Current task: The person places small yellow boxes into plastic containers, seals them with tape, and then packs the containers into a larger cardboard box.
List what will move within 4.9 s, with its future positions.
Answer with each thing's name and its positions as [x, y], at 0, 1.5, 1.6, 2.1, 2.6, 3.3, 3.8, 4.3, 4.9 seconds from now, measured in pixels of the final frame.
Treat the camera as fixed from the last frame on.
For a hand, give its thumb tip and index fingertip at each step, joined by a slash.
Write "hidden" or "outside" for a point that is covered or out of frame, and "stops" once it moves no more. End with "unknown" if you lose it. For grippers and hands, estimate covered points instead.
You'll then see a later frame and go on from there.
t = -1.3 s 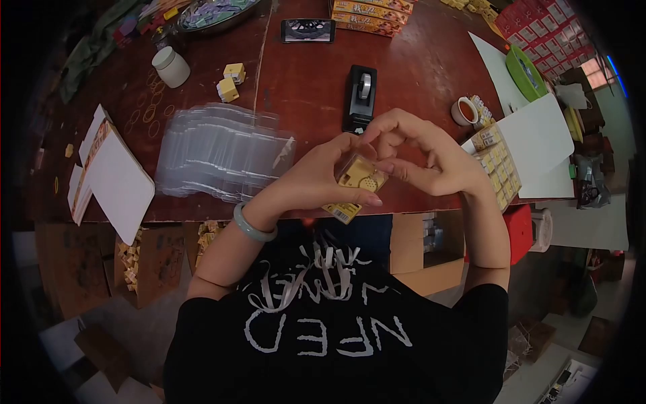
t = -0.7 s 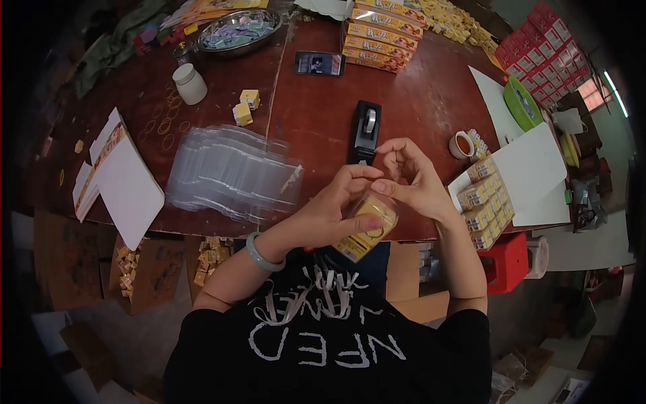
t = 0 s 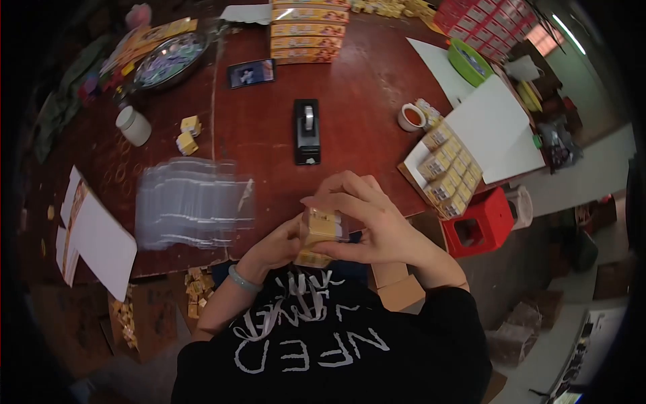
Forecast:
clear plastic container with yellow boxes: [320, 235] [428, 174] stops
clear plastic container: hidden [221, 199] [222, 198] [244, 208] [255, 205] [243, 228] [247, 227] [250, 254] [253, 243]
left hand: [306, 253]/[333, 218] [260, 206]/[201, 184] [257, 205]/[201, 184] [266, 228]/[228, 189] [256, 218]/[263, 210] [252, 241]/[221, 210] [255, 238]/[246, 218] [272, 283]/[235, 243] [228, 288]/[206, 271]
right hand: [326, 269]/[309, 212] [224, 180]/[232, 169] [221, 183]/[235, 178] [246, 214]/[249, 209] [266, 197]/[257, 189] [271, 208]/[268, 202] [262, 269]/[254, 208] [258, 277]/[251, 233] [257, 275]/[245, 232]

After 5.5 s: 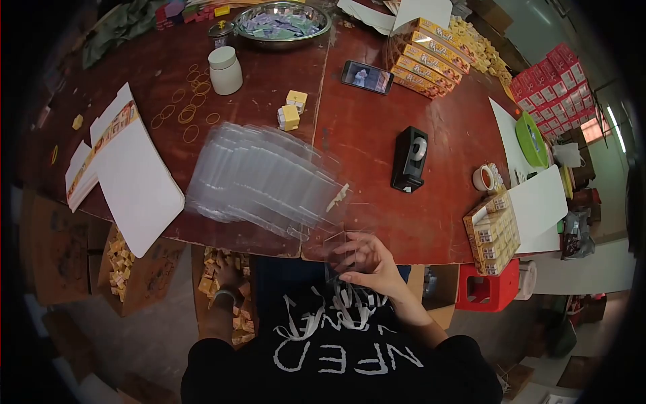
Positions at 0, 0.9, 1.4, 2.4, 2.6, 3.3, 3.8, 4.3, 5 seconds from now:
clear plastic container: [349, 250] [414, 221] [397, 213] [341, 189] [344, 192] [367, 194] [380, 190] [394, 210] [394, 207]
small yellow box: hidden [349, 187] [395, 180] [384, 207] [389, 205] [402, 173] [395, 178] [401, 205] [398, 199]
small yellow box: hidden [326, 183] [385, 156] stops
small yellow box: hidden [311, 166] [374, 134] stops
small yellow box: hidden [314, 177] [360, 166] stops
left hand: [244, 277]/[230, 252] [342, 203]/[361, 165] [396, 231]/[373, 178] [345, 199]/[338, 165] [352, 205]/[337, 170] [382, 208]/[363, 173] [393, 208]/[371, 169] [400, 223]/[391, 181] [404, 218]/[380, 174]
right hand: [345, 278]/[349, 235] [406, 242]/[413, 199] [393, 235]/[403, 200] [388, 207]/[391, 192] [390, 208]/[404, 189] [402, 195]/[408, 167] [399, 197]/[400, 174] [405, 190]/[393, 179] [403, 201]/[399, 190]

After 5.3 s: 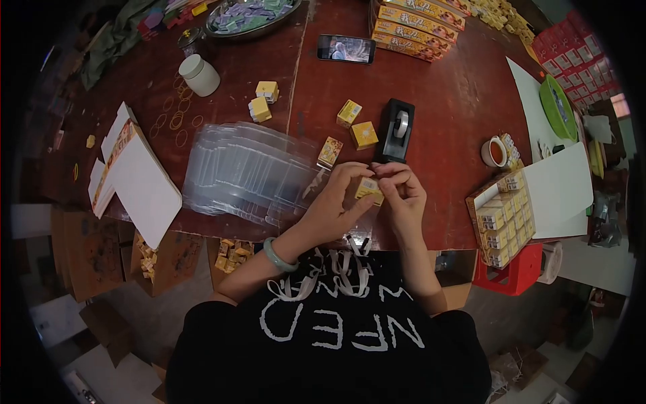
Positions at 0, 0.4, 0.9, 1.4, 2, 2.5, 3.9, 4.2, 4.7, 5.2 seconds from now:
clear plastic container: [366, 201] [377, 190] [376, 190] [372, 191] [375, 200] [391, 216] [360, 236] [366, 224] [344, 202] [350, 207]
small yellow box: [369, 192] [382, 185] [379, 184] [375, 187] [378, 195] [395, 214] [349, 236] [363, 233] [346, 207] [351, 203]
small yellow box: hidden hidden hidden hidden hidden hidden hidden [527, 145] [506, 138] [487, 137]
black tape dispenser: [395, 131] [397, 130] [407, 140] [403, 141] [396, 139] stops
piece of clear tape: hidden hidden hidden [390, 175] [419, 200] [405, 198] hidden hidden hidden hidden
left hand: [371, 199]/[368, 173] [381, 194]/[387, 179] [378, 194]/[384, 178] [374, 196]/[380, 178] [377, 216]/[382, 179] [391, 235]/[400, 187] [364, 241]/[364, 213] [375, 251]/[366, 214] [359, 226]/[346, 189] [361, 220]/[357, 180]
right hand: [386, 180]/[388, 180] [397, 154]/[394, 153] [396, 174]/[392, 174] [389, 177]/[388, 176] [424, 201]/[424, 199] [414, 213]/[405, 190] [370, 218]/[375, 220] [373, 191]/[373, 199] [503, 142]/[502, 130] [478, 152]/[480, 129]

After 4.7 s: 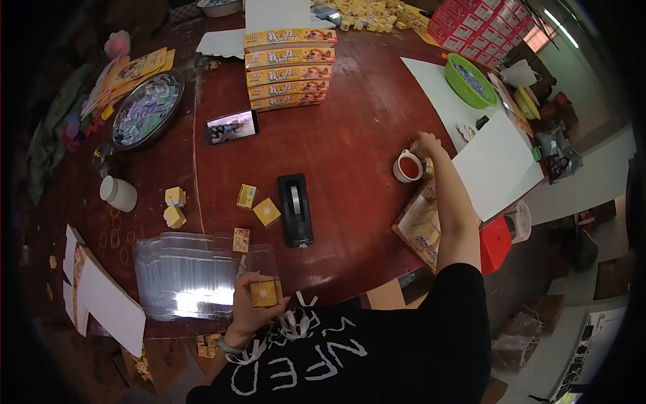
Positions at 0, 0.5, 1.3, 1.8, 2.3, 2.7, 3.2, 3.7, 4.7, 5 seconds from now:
clear plastic container: [263, 286] [268, 291] [288, 268] [280, 275] [283, 291] [276, 294] [276, 290] [280, 288] [283, 285] [284, 284]
small yellow box: [264, 293] [265, 290] [284, 275] [278, 282] [278, 300] hidden hidden hidden hidden [282, 297]
small yellow box: [416, 146] [377, 174] [291, 286] [245, 328] [259, 324] [250, 326] [249, 324] [254, 320] [266, 303] [268, 299]
piece of clear tape: hidden hidden hidden hidden hidden hidden hidden hidden [305, 241] [323, 249]
left hand: [287, 300]/[260, 276] [284, 297]/[262, 269] [306, 280]/[274, 253] [302, 279]/[265, 251] [304, 286]/[264, 283] [305, 293]/[266, 278] [304, 286]/[251, 258] [310, 292]/[270, 263] [294, 277]/[290, 272] [299, 285]/[289, 269]
right hand: [416, 149]/[412, 138] [382, 183]/[377, 160] [314, 254]/[325, 229] [279, 289]/[270, 266] [292, 278]/[279, 254] [283, 294]/[265, 280] [283, 301]/[269, 293] [285, 301]/[274, 294] [304, 245]/[304, 245] [328, 251]/[326, 249]

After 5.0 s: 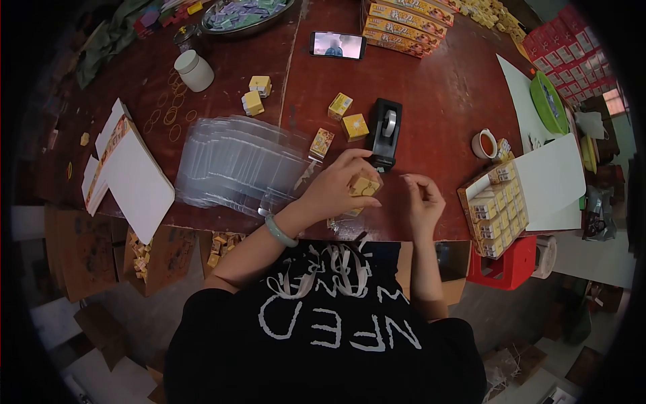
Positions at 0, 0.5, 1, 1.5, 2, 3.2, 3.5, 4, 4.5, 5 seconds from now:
clear plastic container: [359, 193] [380, 205] [376, 207] [373, 221] [372, 248] [503, 180] [496, 180] [501, 177] [498, 180] [494, 166]
small yellow box: [352, 206] [363, 218] [368, 216] [364, 235] [365, 262] hidden hidden hidden hidden hidden
small yellow box: [363, 186] [384, 191] [390, 195] [388, 208] [383, 237] hidden hidden hidden hidden hidden
left hand: [374, 199]/[372, 178] [392, 221]/[390, 168] [401, 193]/[397, 163] [394, 220]/[403, 161] [375, 252]/[411, 190] [376, 211]/[387, 211] [381, 220]/[389, 213] [468, 200]/[470, 189] [459, 211]/[464, 204] [297, 174]/[270, 146]
right hand: [407, 181]/[406, 178] [409, 182]/[396, 160] [403, 181]/[395, 159] [400, 180]/[407, 153] [391, 271]/[375, 220] [498, 184]/[512, 170] [500, 182]/[506, 164] [502, 179]/[510, 160] [485, 180]/[508, 155] [354, 171]/[349, 160]

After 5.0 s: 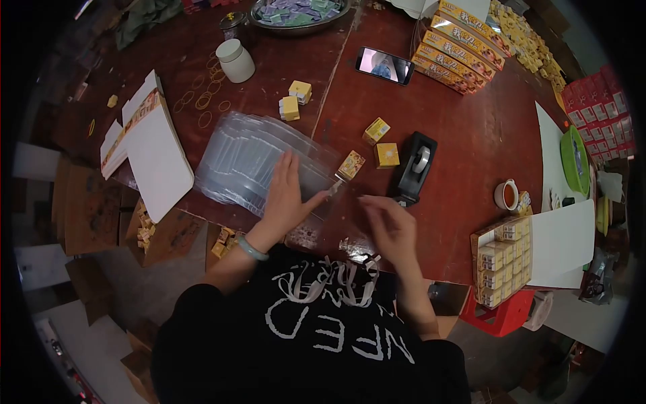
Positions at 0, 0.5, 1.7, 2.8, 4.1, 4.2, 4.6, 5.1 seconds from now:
clear plastic container: [298, 184] [301, 179] [331, 183] [323, 192] [319, 191] [317, 191] [330, 196] [343, 200]
small yellow box: [387, 155] [387, 155] [387, 155] [390, 153] [364, 217] [362, 217] [385, 179] [360, 188]
left hand: [321, 192]/[300, 158] [340, 209]/[295, 157] [337, 222]/[317, 161] [341, 216]/[324, 167] [332, 211]/[313, 168] [330, 212]/[313, 168] [344, 215]/[330, 173] [357, 215]/[341, 171]
right hand: [379, 203]/[377, 192] [316, 180]/[326, 176] [321, 206]/[322, 194] [396, 173]/[394, 158] [353, 242]/[355, 202] [369, 240]/[350, 214] [373, 204]/[394, 167] [364, 208]/[362, 183]

